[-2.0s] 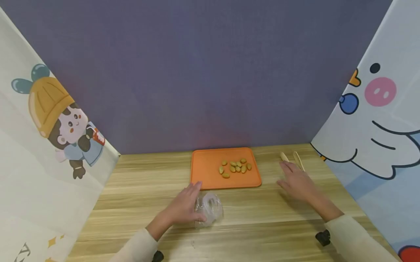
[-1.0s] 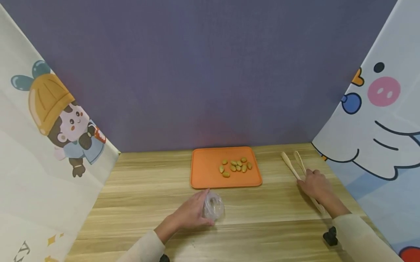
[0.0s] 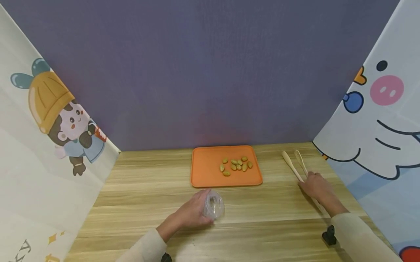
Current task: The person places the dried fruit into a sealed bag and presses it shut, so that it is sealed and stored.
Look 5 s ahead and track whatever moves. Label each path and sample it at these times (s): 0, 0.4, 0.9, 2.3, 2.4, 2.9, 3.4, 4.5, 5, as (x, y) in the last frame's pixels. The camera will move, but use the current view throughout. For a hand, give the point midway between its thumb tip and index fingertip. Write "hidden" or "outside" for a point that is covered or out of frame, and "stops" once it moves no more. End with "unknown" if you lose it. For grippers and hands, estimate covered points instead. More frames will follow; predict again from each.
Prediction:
clear plastic bag: (214, 206) (214, 202) (214, 195) (221, 197) stops
cream-colored tongs: (307, 180) (308, 177) (299, 169) (282, 173) stops
left hand: (213, 206) (214, 202) (214, 195) (221, 198) stops
right hand: (310, 182) (314, 178) (302, 167) (283, 173) stops

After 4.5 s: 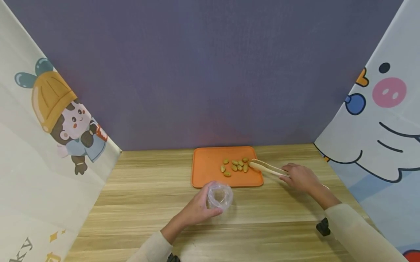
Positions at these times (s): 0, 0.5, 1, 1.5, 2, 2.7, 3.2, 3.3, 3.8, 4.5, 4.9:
cream-colored tongs: (283, 175) (284, 174) (283, 173) (278, 175) (274, 177) (268, 182) (265, 186) (265, 186) (263, 187) (265, 185) (266, 180)
yellow-brown dried fruit: (251, 164) (251, 162) (248, 162) (243, 163) (237, 168) (229, 175) (224, 180) (223, 181) (221, 183) (218, 192) (218, 193)
right hand: (284, 174) (285, 174) (284, 175) (280, 177) (277, 180) (270, 185) (267, 189) (266, 189) (265, 190) (266, 187) (269, 182)

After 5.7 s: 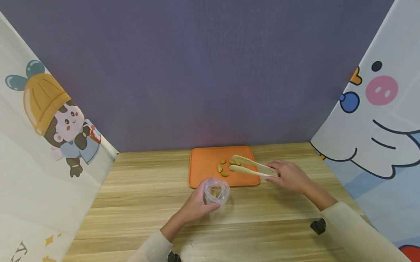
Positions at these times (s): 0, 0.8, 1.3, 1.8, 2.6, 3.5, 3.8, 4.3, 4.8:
right hand: (268, 173) (271, 172) (273, 174) (274, 176) (274, 176) (275, 176) (275, 175) stops

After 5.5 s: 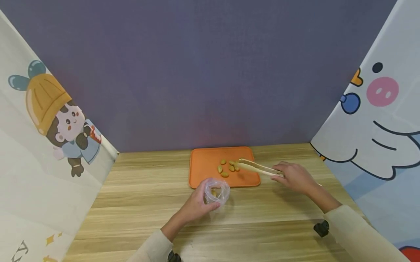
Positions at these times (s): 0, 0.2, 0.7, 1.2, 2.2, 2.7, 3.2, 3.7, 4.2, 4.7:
cream-colored tongs: (273, 172) (272, 173) (268, 175) (263, 178) (257, 186) (258, 185) (261, 178) (263, 173) (259, 175) (256, 177)
yellow-brown dried fruit: (237, 164) (235, 164) (229, 167) (223, 172) (216, 184) (217, 191) stops
right hand: (275, 175) (273, 175) (269, 177) (264, 181) (258, 188) (258, 187) (263, 179) (266, 175) (261, 177) (258, 179)

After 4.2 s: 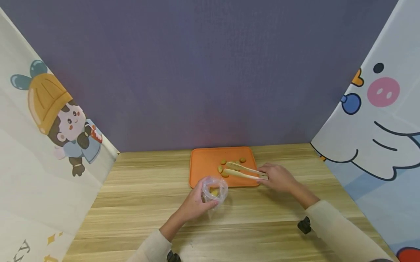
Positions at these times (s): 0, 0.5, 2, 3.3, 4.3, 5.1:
yellow-brown dried fruit: (225, 175) (225, 175) (225, 175) (228, 169) (227, 166) (224, 170)

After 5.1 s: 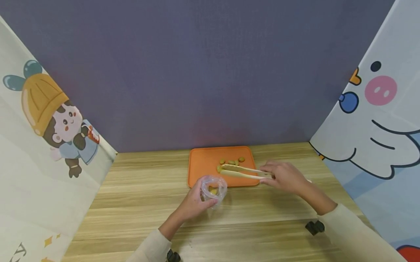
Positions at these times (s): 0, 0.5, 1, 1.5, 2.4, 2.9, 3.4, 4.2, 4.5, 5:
cream-colored tongs: (260, 175) (259, 179) (257, 181) (257, 180) (262, 168) (265, 166) (268, 165) (267, 167) stops
yellow-brown dried fruit: (221, 170) (218, 176) (216, 180) (212, 187) stops
right hand: (262, 177) (260, 181) (257, 184) (257, 182) (264, 171) (266, 168) (268, 166) (267, 168) stops

